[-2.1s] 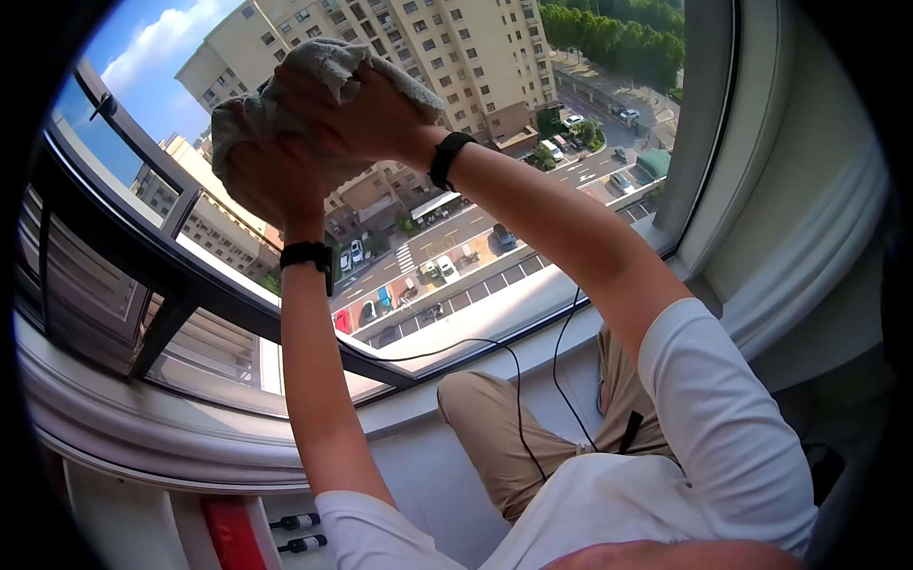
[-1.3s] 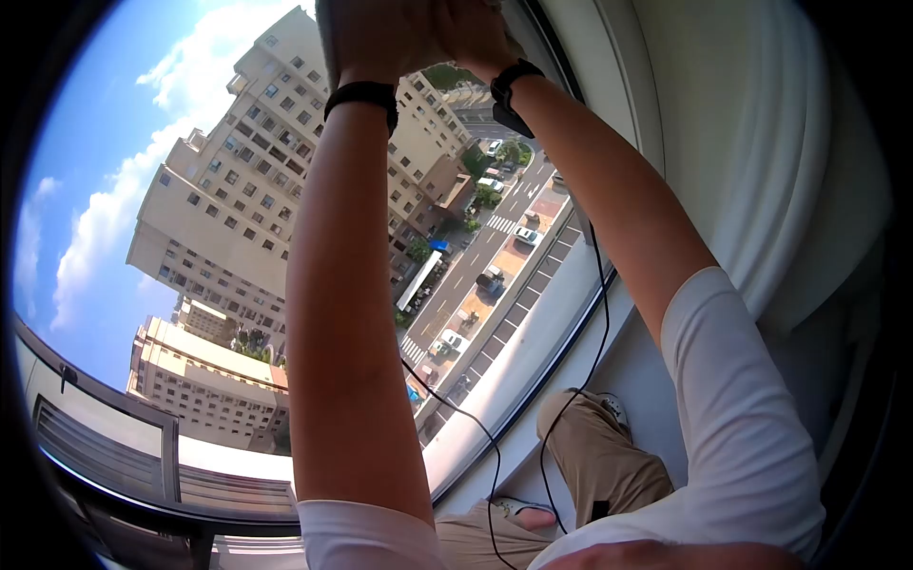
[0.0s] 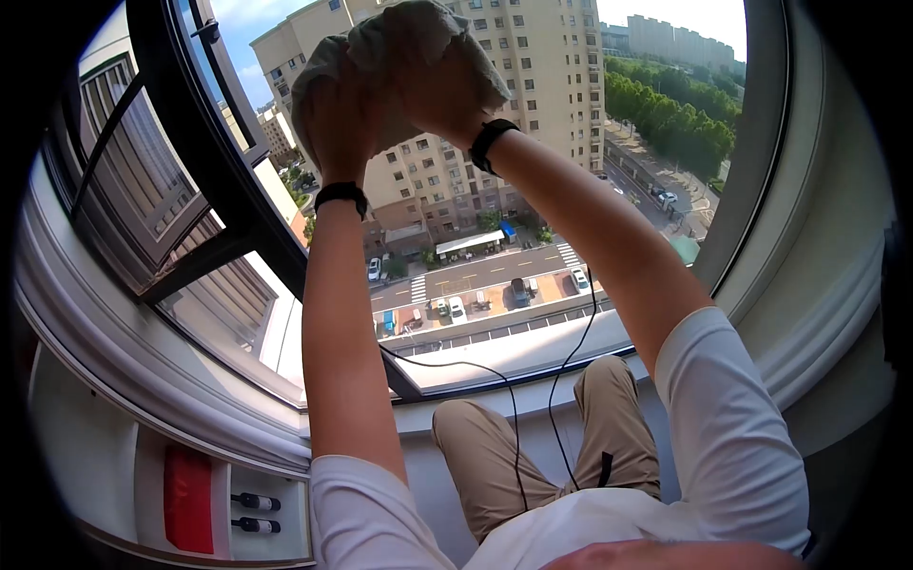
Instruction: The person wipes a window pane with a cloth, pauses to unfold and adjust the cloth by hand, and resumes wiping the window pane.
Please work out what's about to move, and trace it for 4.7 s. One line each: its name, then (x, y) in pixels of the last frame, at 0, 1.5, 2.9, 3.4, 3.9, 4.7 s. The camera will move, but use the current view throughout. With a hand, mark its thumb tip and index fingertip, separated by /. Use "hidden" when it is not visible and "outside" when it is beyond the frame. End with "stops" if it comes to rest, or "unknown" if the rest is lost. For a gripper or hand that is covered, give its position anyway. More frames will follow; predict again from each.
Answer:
grey cloth: (397, 74) (630, 84) (719, 186) (677, 138) (398, 121) (358, 245)
left hand: (378, 88)/(352, 53) (614, 89)/(610, 44) (723, 197)/(723, 184) (690, 157)/(689, 137) (386, 122)/(371, 87) (354, 263)/(327, 247)
right hand: (392, 66)/(389, 35) (629, 87)/(641, 52) (714, 192)/(719, 184) (685, 148)/(689, 141) (415, 110)/(417, 79) (370, 260)/(355, 248)

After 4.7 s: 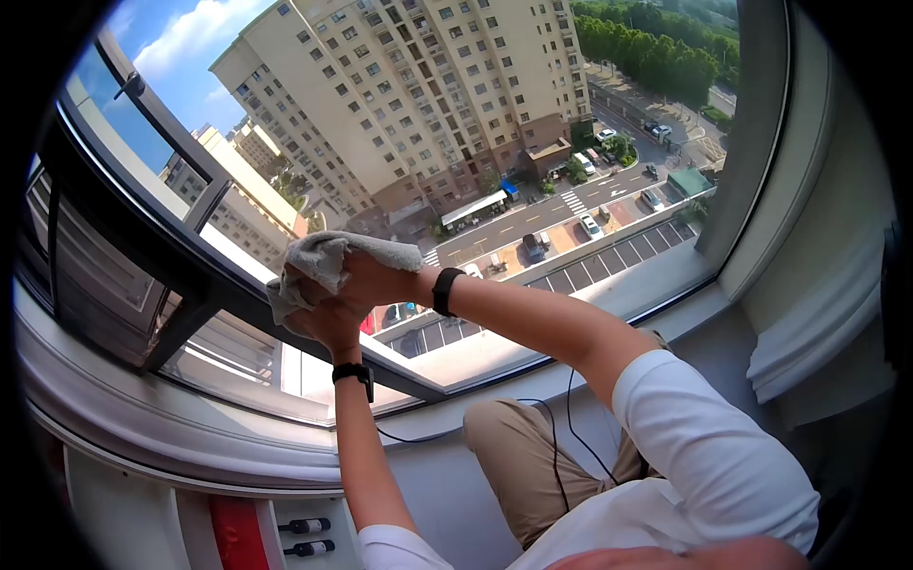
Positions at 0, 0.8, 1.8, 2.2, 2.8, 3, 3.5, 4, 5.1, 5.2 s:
grey cloth: (331, 271) (632, 16) outside (292, 51) outside outside outside hidden (295, 201) (287, 217)
left hand: (333, 289)/(301, 278) (600, 27)/outside outside (253, 87)/(203, 64) (315, 22)/(244, 6) outside outside (738, 97)/(739, 71) (272, 196)/(228, 180) (269, 214)/(225, 200)
right hand: (346, 288)/(325, 279) (647, 22)/outside outside (260, 64)/(252, 22) outside outside outside (705, 92)/(714, 80) (263, 188)/(270, 167) (253, 218)/(254, 195)

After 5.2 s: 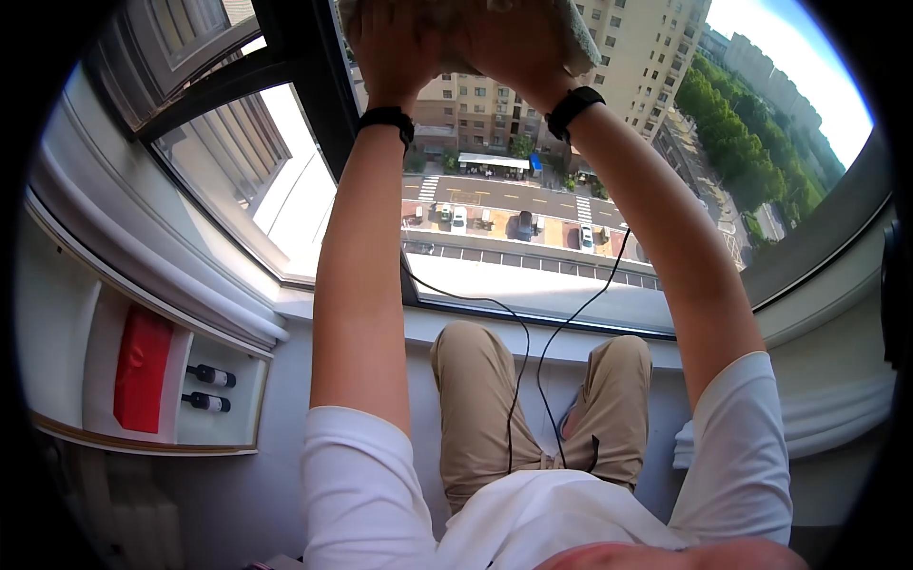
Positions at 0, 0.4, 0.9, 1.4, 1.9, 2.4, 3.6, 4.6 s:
grey cloth: (464, 28) (426, 39) (459, 39) (751, 64) (763, 88) (747, 109) (716, 153) (707, 168)
left hand: (436, 17)/outside (411, 69)/(373, 30) (447, 59)/(416, 40) (719, 44)/(730, 5) (741, 76)/(767, 43) (731, 97)/(762, 69) (733, 126)/(748, 102) (700, 180)/(721, 160)
right hand: (445, 2)/outside (409, 72)/(419, 62) (467, 66)/(480, 69) (753, 71)/(766, 42) (767, 98)/(787, 77) (742, 117)/(754, 100) (737, 131)/(756, 113) (712, 172)/(729, 150)

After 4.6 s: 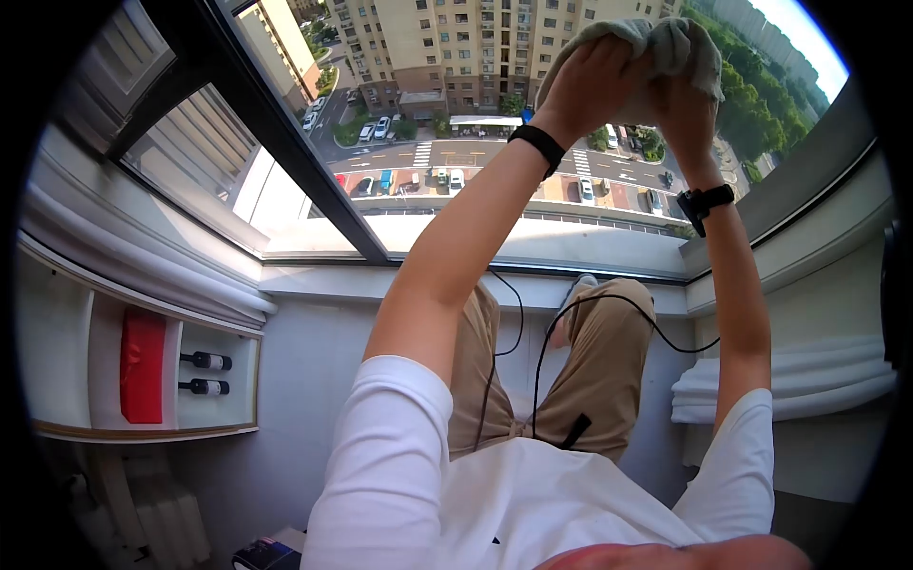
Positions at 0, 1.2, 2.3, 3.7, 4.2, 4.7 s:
grey cloth: (642, 68) (443, 4) (550, 135) (521, 133) (526, 138) (533, 128)
left hand: (634, 81)/(651, 53) outside (526, 149)/(502, 112) (508, 139)/(498, 110) (498, 132)/(496, 115) (485, 122)/(478, 98)
right hand: (652, 75)/(668, 47) outside (567, 142)/(575, 120) (531, 135)/(537, 106) (557, 136)/(561, 111) (576, 127)/(583, 101)

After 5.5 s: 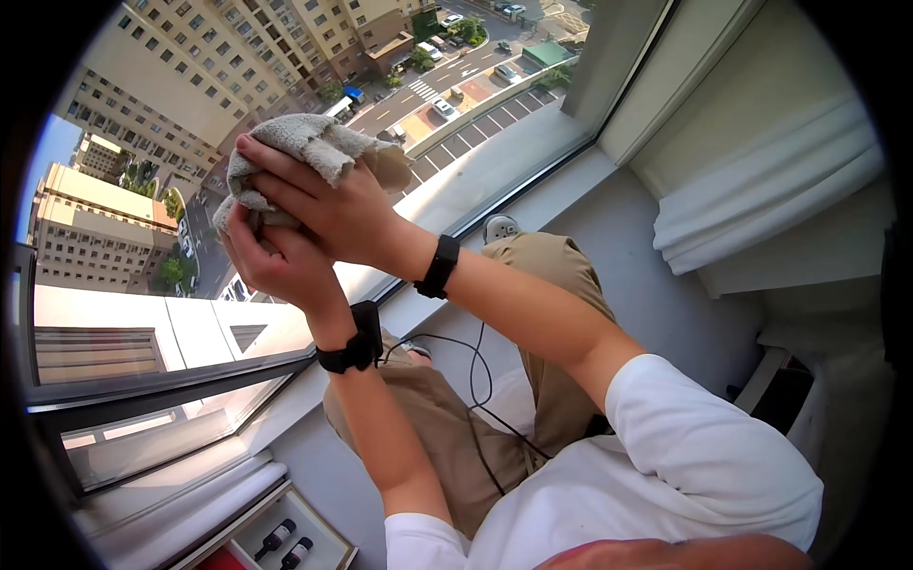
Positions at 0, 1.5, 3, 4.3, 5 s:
grey cloth: (307, 168) (344, 250) (371, 204) (317, 218) (294, 176)
left hand: (259, 225)/(241, 198) (245, 204)/(314, 163) (269, 210)/(320, 248) (354, 200)/(394, 258) (294, 184)/(285, 165)
right hand: (274, 216)/(254, 177) (292, 232)/(273, 206) (347, 134)/(326, 137) (315, 194)/(296, 175) (335, 136)/(313, 135)

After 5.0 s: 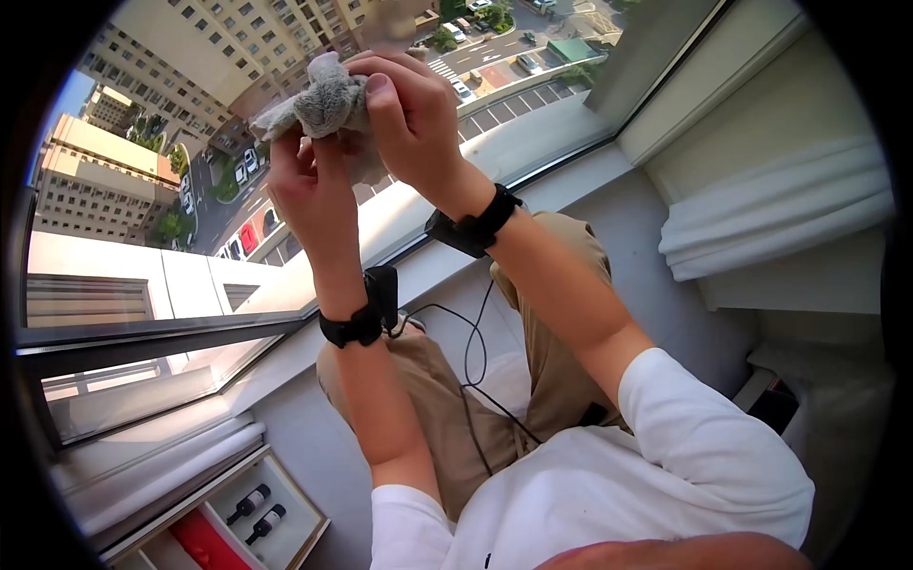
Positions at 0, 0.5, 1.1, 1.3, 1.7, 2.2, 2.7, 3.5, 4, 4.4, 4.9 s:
grey cloth: (325, 117) (327, 106) (314, 132) (308, 133) (307, 147) (279, 119) (291, 133) (292, 156) (289, 133) (296, 133) (440, 78)
left hand: (324, 125)/(315, 107) (245, 158)/(240, 144) (231, 176)/(197, 180) (246, 168)/(180, 177) (318, 151)/(260, 127) (319, 128)/(253, 97) (319, 149)/(283, 122) (324, 163)/(293, 137) (316, 156)/(269, 131) (283, 161)/(228, 143) (433, 146)/(422, 111)
right hand: (379, 79)/(353, 78) (345, 93)/(325, 32) (414, 64)/(384, 30) (434, 48)/(405, 2) (340, 139)/(347, 72) (314, 108)/(259, 61) (319, 144)/(283, 107) (324, 165)/(298, 126) (313, 140)/(290, 85) (344, 107)/(336, 43) (468, 27)/outside

